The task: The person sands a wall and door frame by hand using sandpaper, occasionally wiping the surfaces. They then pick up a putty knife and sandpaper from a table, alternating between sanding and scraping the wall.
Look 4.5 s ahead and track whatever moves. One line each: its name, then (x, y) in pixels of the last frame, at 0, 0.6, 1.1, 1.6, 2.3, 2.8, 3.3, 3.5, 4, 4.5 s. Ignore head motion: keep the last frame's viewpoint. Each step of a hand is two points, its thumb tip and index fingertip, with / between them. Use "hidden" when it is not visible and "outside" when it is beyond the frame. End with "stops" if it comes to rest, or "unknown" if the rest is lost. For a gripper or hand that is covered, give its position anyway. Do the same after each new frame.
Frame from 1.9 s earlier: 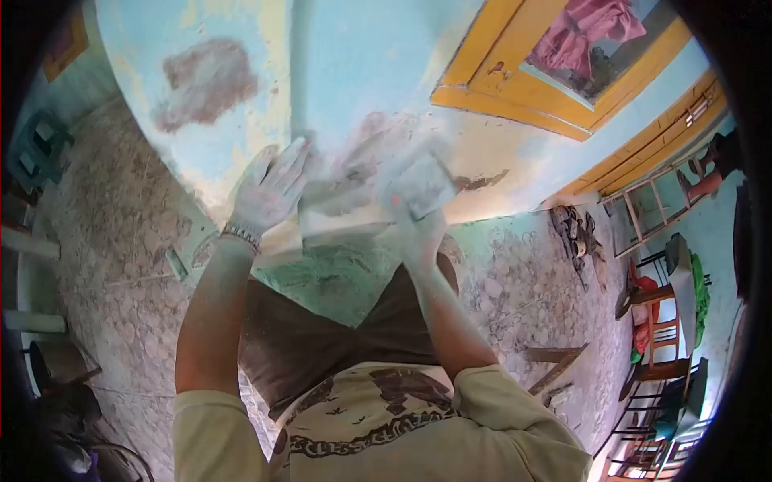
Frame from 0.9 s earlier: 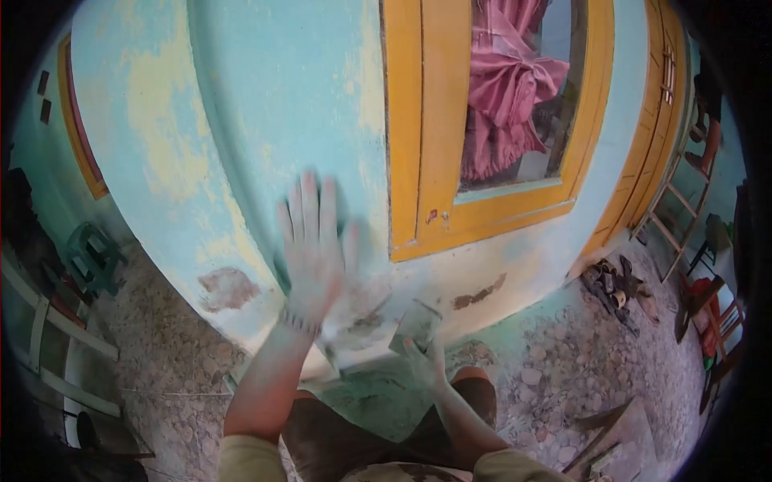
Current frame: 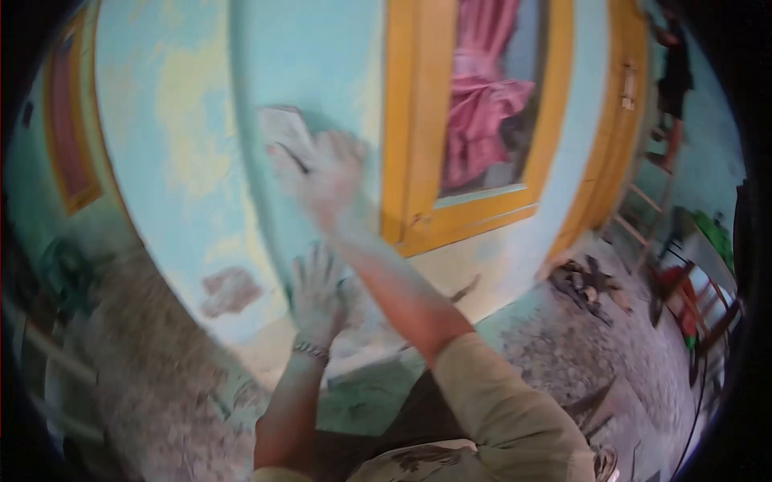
folded gray sandpaper: (287, 136) (284, 65) (271, 76) (314, 189) hidden hidden (300, 241) (301, 249) (303, 266) hidden
left hand: (348, 285)/(338, 253) (347, 288)/(345, 252) (353, 308)/(352, 274) (365, 239)/(339, 186) (317, 23)/outside (326, 82)/(317, 37) (325, 247)/(301, 222) (323, 146)/(300, 109) (326, 267)/(306, 245) (315, 222)/(301, 192)
right hand: (287, 146)/(311, 145) (272, 50)/(282, 42) (267, 60)/(295, 39) (317, 191)/(336, 165) (365, 207)/(357, 182) stops

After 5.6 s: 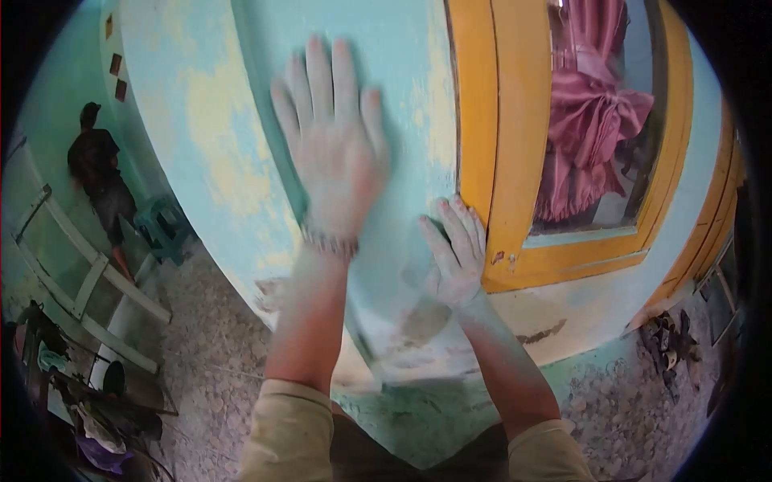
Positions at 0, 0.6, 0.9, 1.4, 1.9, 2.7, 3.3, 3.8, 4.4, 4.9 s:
left hand: (370, 89)/(337, 41) (367, 1)/outside outside outside outside unknown
right hand: (437, 248)/(426, 219) (441, 255)/(426, 226) (445, 252)/(431, 229) (475, 391)/(463, 381) (691, 268)/(669, 269) (669, 44)/(639, 48) outside outside unknown

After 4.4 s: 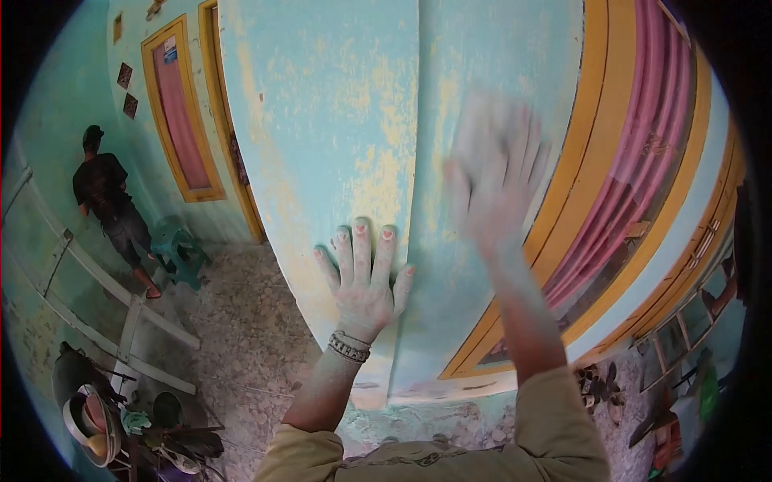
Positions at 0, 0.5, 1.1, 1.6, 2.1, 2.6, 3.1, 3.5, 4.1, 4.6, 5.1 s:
folded gray sandpaper: (487, 130) (494, 81) (480, 156) (452, 236) (446, 254) (493, 211) (463, 326) (493, 346) (483, 352) (449, 261) (460, 207)
left hand: (406, 268)/(381, 227) (402, 324)/(388, 294) (356, 286)/(321, 254) (356, 287)/(321, 254) (360, 288)/(322, 257) (363, 290)/(327, 261) (445, 344)/(441, 324) (470, 346)/(492, 306) (471, 355)/(479, 345) (388, 249)/(359, 199) (389, 257)/(365, 207)
right hand: (451, 160)/(493, 117) (458, 52)/(474, 7) (440, 167)/(459, 124) (420, 247)/(423, 216) (417, 260)/(424, 237) (471, 199)/(506, 178) (485, 332)/(502, 333) (512, 360)/(523, 363) (480, 366)/(483, 348) (435, 269)/(457, 263) (434, 202)/(458, 202)

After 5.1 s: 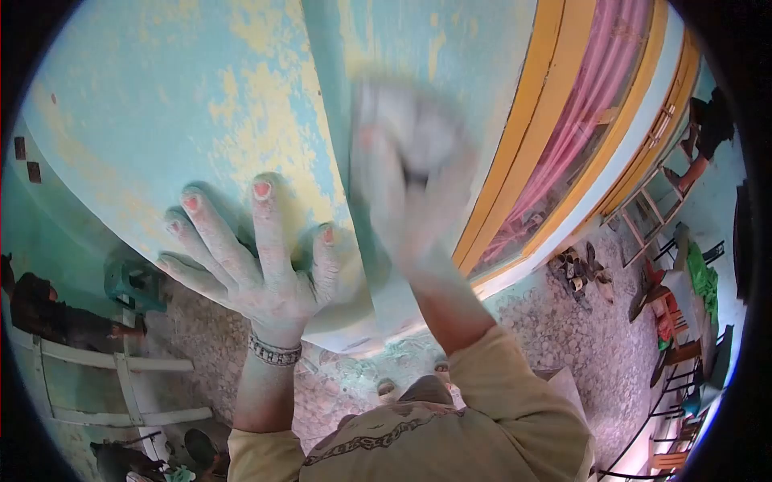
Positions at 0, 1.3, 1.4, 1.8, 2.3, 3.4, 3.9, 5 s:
folded gray sandpaper: (405, 125) (472, 60) (438, 187) outside outside outside outside hidden
left hand: (322, 232)/(258, 175) (324, 233)/(252, 184) (321, 234)/(248, 181) (318, 241)/(253, 187) (314, 243)/(253, 187) (319, 258)/(281, 209) (341, 263)/(310, 212) (361, 261)/(343, 221)
right hand: (363, 128)/(401, 117) (424, 80)/(482, 66) (403, 187)/(442, 173) outside outside outside unknown

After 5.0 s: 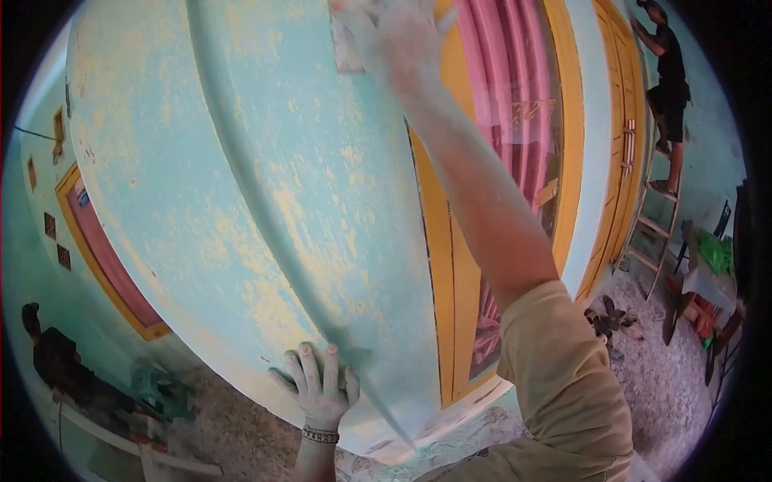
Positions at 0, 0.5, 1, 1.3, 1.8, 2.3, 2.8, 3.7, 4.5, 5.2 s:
folded gray sandpaper: (359, 34) (384, 25) (367, 39) (401, 235) (386, 193) (377, 270) (470, 395) (428, 419) (339, 368) (317, 352)
left hand: (346, 370)/(327, 345) (336, 173)/(321, 110) (347, 157)/(319, 101) (371, 262)/(334, 228) (404, 378)/(389, 350) (400, 430)/(396, 413) (307, 368)/(279, 341) (341, 422)/(316, 408) (341, 431)/(317, 417) (344, 355)/(314, 340)
right hand: (344, 10)/outside (376, 4)/outside (362, 16)/(384, 3) (383, 220)/(399, 210) (371, 189)/(398, 156) (354, 272)/(362, 256) (465, 390)/(469, 380) (425, 416)/(430, 414) (343, 376)/(352, 369) (459, 291)/(457, 283)

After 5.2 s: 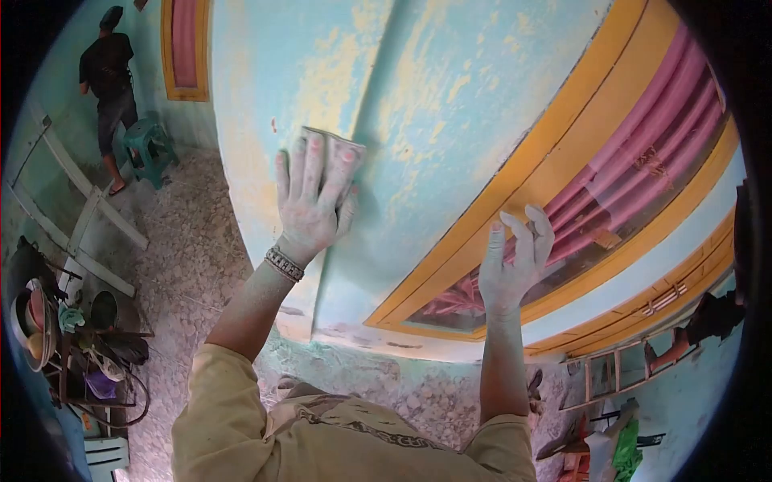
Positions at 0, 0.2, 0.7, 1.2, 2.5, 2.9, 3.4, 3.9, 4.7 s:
folded gray sandpaper: (330, 163) (383, 28) (347, 131) (329, 170) (386, 34) (374, 5) hidden hidden hidden
left hand: (349, 188)/(339, 146) (403, 77)/(402, 3) (364, 158)/(349, 105) (351, 191)/(322, 152) (430, 83)/outside (425, 68)/outside unknown
right hand: (501, 225)/(506, 216) (490, 189)/(510, 168) (484, 190)/(503, 164) (493, 156)/(521, 122) (508, 29)/(549, 6) unknown

